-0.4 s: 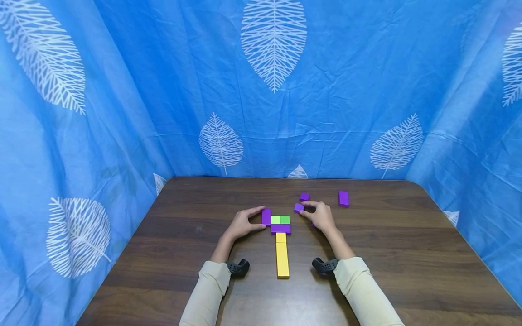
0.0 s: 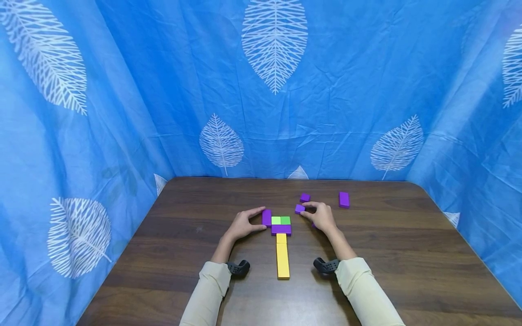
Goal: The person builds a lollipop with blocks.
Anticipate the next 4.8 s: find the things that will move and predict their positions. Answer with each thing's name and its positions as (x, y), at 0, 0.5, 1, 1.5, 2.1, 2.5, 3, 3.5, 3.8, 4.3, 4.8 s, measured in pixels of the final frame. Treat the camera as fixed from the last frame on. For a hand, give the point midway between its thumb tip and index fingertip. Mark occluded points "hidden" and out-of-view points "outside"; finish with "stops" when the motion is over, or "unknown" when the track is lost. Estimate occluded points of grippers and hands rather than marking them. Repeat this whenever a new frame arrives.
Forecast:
small purple cube block: (299, 209) (289, 200) (279, 210) (278, 212) stops
small purple cube block: (305, 197) (305, 197) (305, 197) (305, 197) (305, 197) (305, 197) (305, 197) (305, 197) (304, 199) (303, 200) (290, 205)
right hand: (304, 209) (293, 201) (282, 209) (281, 212) (280, 213) (279, 213) (290, 201) (308, 196) (308, 198) (306, 200) (293, 205)

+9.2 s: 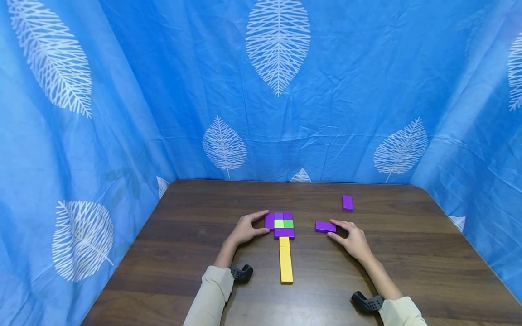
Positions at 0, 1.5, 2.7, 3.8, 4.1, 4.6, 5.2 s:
purple rectangular block: (325, 226) (295, 202) (283, 208) stops
right hand: (332, 228) (301, 203) (289, 208) (289, 206) (289, 207) (298, 202) (346, 195)

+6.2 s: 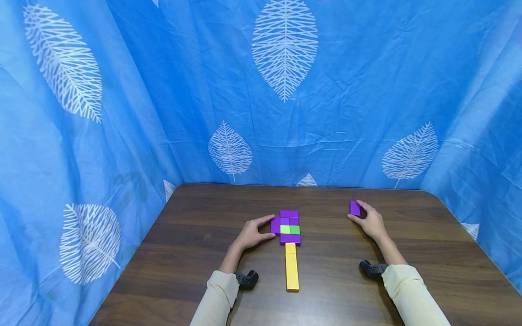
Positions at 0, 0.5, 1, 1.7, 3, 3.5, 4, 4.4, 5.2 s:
purple rectangular block: (355, 208) (349, 214) (332, 214) (306, 221) (308, 228) (306, 227) stops
right hand: (356, 208) (349, 215) (331, 215) (304, 222) (311, 229) stops

